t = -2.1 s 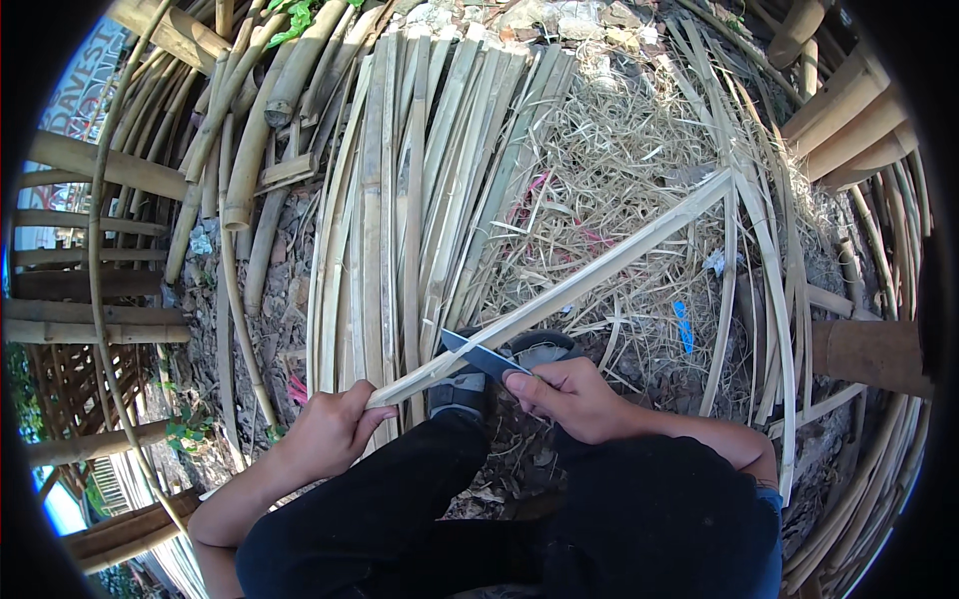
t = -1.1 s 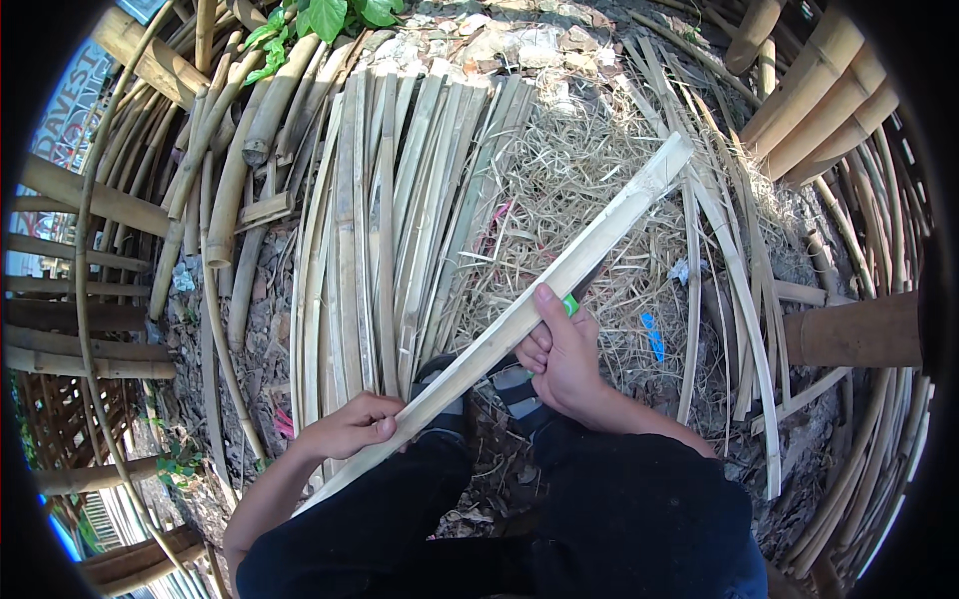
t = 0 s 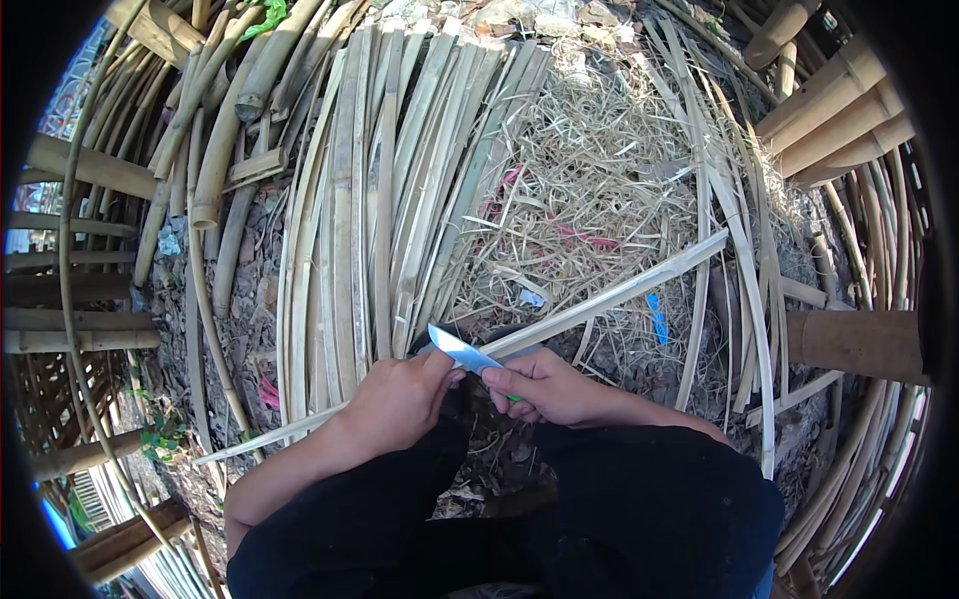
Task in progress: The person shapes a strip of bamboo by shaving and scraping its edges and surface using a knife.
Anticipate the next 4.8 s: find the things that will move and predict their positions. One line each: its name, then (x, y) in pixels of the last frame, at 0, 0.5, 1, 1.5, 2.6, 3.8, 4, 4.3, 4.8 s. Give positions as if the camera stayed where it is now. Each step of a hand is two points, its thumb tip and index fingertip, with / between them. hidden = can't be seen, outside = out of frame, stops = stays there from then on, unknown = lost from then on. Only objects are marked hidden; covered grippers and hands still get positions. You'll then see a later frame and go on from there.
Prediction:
flat pale bamboo strip: (532, 335) (527, 337) (409, 327) (494, 292) (498, 322) (506, 321) (506, 327) (464, 349) (508, 311)
green-handled knife: (482, 364) (482, 361) (603, 300) (451, 365) (498, 337) (461, 372) (461, 379) (547, 313) (451, 375)
left hand: (453, 378)/(445, 366) (431, 387)/(413, 384) (302, 405)/(291, 411) (406, 373)/(390, 381) (388, 409)/(370, 420) (413, 394)/(396, 401) (411, 403)/(392, 414) (364, 423)/(345, 442) (439, 373)/(434, 388)
right hand: (487, 371)/(507, 409) (495, 371)/(510, 409) (595, 304)/(587, 340) (458, 376)/(467, 414) (508, 347)/(515, 390) (464, 382)/(488, 420) (472, 388)/(498, 426) (554, 319)/(557, 366) (454, 387)/(483, 426)

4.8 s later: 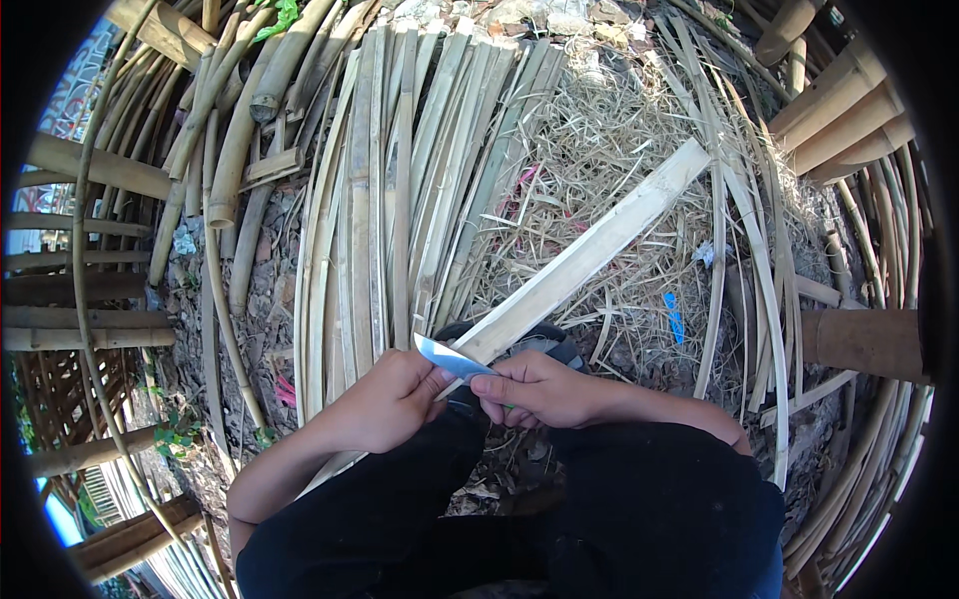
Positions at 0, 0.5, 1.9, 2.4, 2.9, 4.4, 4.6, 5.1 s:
flat pale bamboo strip: (527, 307) (533, 319) (516, 305) (517, 314) (522, 325) (515, 342) (513, 346) (539, 319)
green-handled knife: (470, 370) (475, 388) (463, 384) (509, 346) (473, 384) (488, 380) (499, 374) (474, 384)
left hand: (458, 368)/(453, 383) (457, 385)/(464, 396) (435, 377)/(441, 395) (439, 383)/(434, 413) (452, 386)/(448, 411) (443, 387)/(437, 422) (429, 398)/(427, 429) (436, 394)/(426, 423)
right hand: (474, 382)/(501, 422) (481, 401)/(523, 433) (482, 389)/(514, 424) (509, 364)/(539, 409) (486, 393)/(520, 428) (496, 391)/(533, 428) (509, 378)/(543, 419) (486, 391)/(521, 429)

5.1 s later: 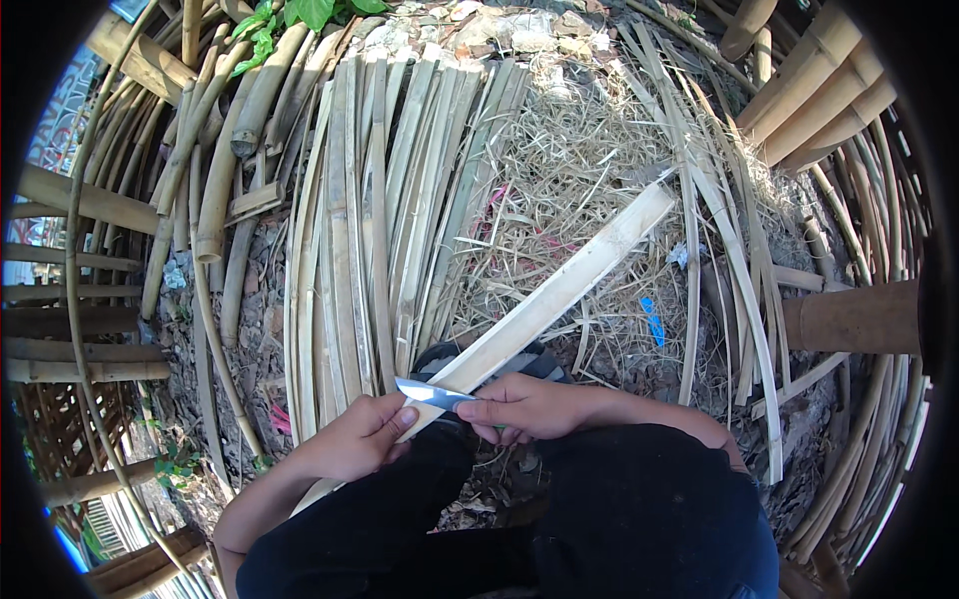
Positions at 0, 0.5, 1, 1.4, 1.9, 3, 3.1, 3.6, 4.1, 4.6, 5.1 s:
flat pale bamboo strip: (509, 334) (498, 344) (490, 338) (420, 379) (503, 347) (492, 348) (491, 348) (473, 356) (455, 367) (449, 364) (462, 341)
green-handled knife: (451, 400) (467, 397) (483, 382) (579, 311) (459, 401) (481, 387) (482, 386) (486, 385) (485, 391) (493, 387) (489, 376)
left hand: (417, 412)/(410, 440) (404, 420)/(390, 442) (387, 423)/(375, 448) (315, 445)/(304, 466) (387, 419)/(370, 434) (375, 425)/(355, 443) (373, 425)/(353, 442) (356, 432)/(338, 446) (334, 439)/(315, 452) (338, 436)/(323, 451) (348, 430)/(333, 439)
right hand: (461, 406)/(500, 440) (481, 404)/(513, 438) (498, 388)/(519, 420) (577, 324)/(572, 368) (469, 403)/(484, 441) (497, 392)/(510, 423) (499, 392)/(512, 422) (501, 389)/(516, 419) (501, 394)/(515, 421) (506, 408)/(517, 428) (493, 402)/(519, 423)

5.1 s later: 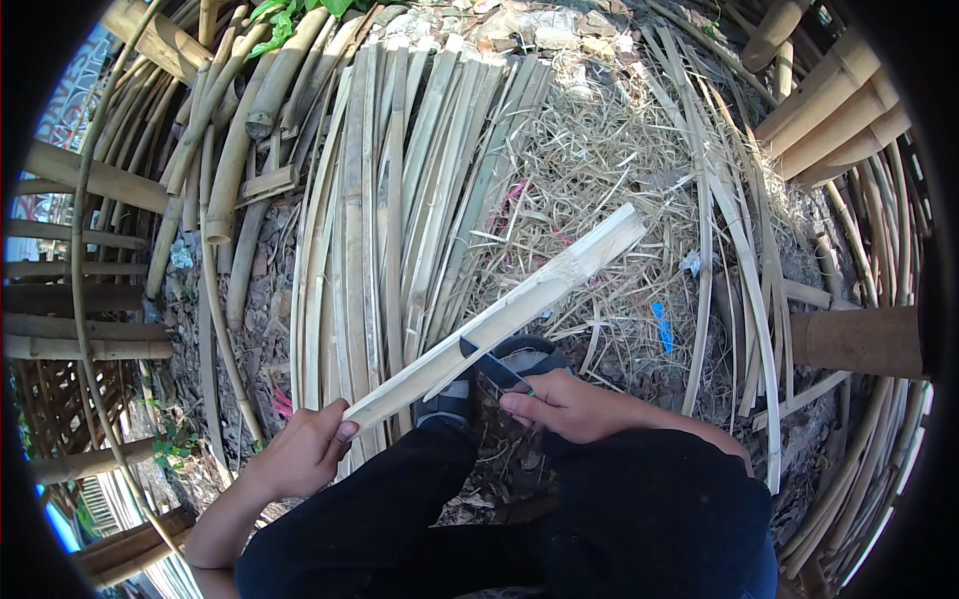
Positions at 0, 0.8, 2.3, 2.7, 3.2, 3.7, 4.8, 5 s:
flat pale bamboo strip: (477, 337) (499, 366) (534, 345) (523, 360) (480, 363) (518, 330) (503, 328) (518, 338)
green-handled knife: (502, 374) (490, 378) (473, 386) (488, 394) (559, 334) (470, 390) (486, 394) (476, 388)
left hand: (356, 422)/(340, 430) (368, 428)/(349, 431) (430, 402)/(419, 422) (431, 418)/(414, 442) (362, 437)/(343, 460) (433, 392)/(420, 418) (409, 398)/(398, 424) (427, 393)/(422, 425)
right hand: (505, 401)/(529, 423) (504, 397)/(524, 431) (480, 397)/(508, 435) (499, 400)/(533, 436) (560, 346)/(570, 391) (490, 391)/(515, 432) (504, 387)/(530, 427) (488, 396)/(519, 436)

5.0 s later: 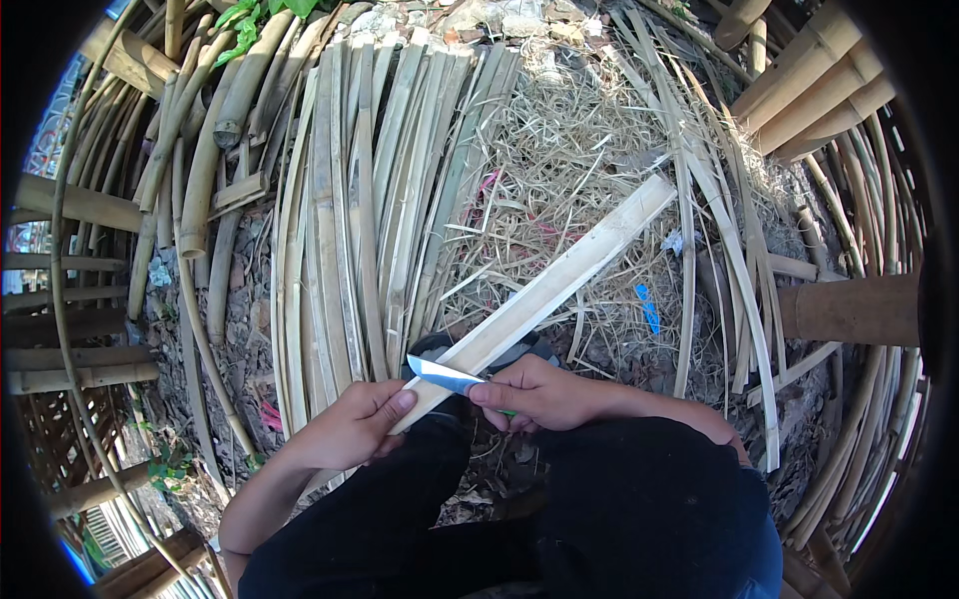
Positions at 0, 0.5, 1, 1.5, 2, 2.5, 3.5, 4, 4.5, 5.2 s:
flat pale bamboo strip: (502, 329) (505, 343) (465, 358) (531, 341) (515, 322) (484, 328) (514, 328) (468, 351) (384, 344) (511, 321)
green-handled knife: (463, 383) (474, 393) (516, 341) (456, 414) (466, 385) (509, 342) (476, 385) (510, 354) (596, 297) (482, 373)
left hand: (413, 392)/(411, 426) (408, 405)/(405, 440) (374, 434)/(371, 466) (423, 410)/(423, 424) (417, 400)/(407, 428) (392, 412)/(394, 442) (432, 421)/(403, 427) (372, 444)/(342, 440) (293, 449)/(278, 448) (425, 410)/(380, 399)
right hand: (475, 391)/(511, 430) (490, 389)/(526, 424) (521, 360)/(550, 408) (472, 414)/(515, 444) (479, 387)/(517, 426) (516, 349)/(539, 401) (486, 385)/(520, 428) (524, 355)/(546, 404) (596, 301)/(584, 352) (490, 377)/(520, 421)

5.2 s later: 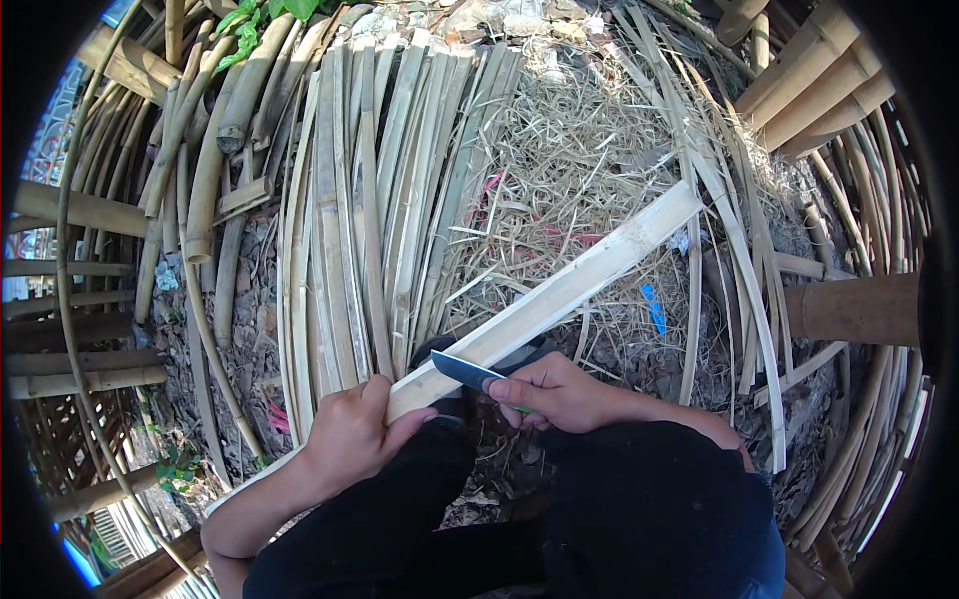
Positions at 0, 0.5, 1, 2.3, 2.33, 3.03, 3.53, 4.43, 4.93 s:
flat pale bamboo strip: (512, 326) (478, 336) (427, 364) (451, 370) (451, 367) (306, 280) (431, 282) (411, 275) (413, 276)
green-handled knife: (484, 379) (498, 371) (513, 363) (501, 352) (502, 350) (564, 304) (622, 280) (666, 359) hidden
left hand: (428, 416)/(383, 406) (389, 430)/(342, 424) (337, 458)/(292, 451) (351, 454)/(311, 439) (350, 455)/(310, 439) (277, 422)/(270, 433) (371, 403)/(343, 406) (362, 397)/(338, 400) (358, 397)/(334, 400)
right hand: (492, 383)/(522, 426) (512, 377)/(533, 414) (527, 366)/(542, 405) (510, 379)/(529, 411) (511, 379)/(530, 410) (549, 339)/(545, 361) (629, 288)/(603, 304) (682, 369)/(685, 356) (655, 349)/(658, 350)

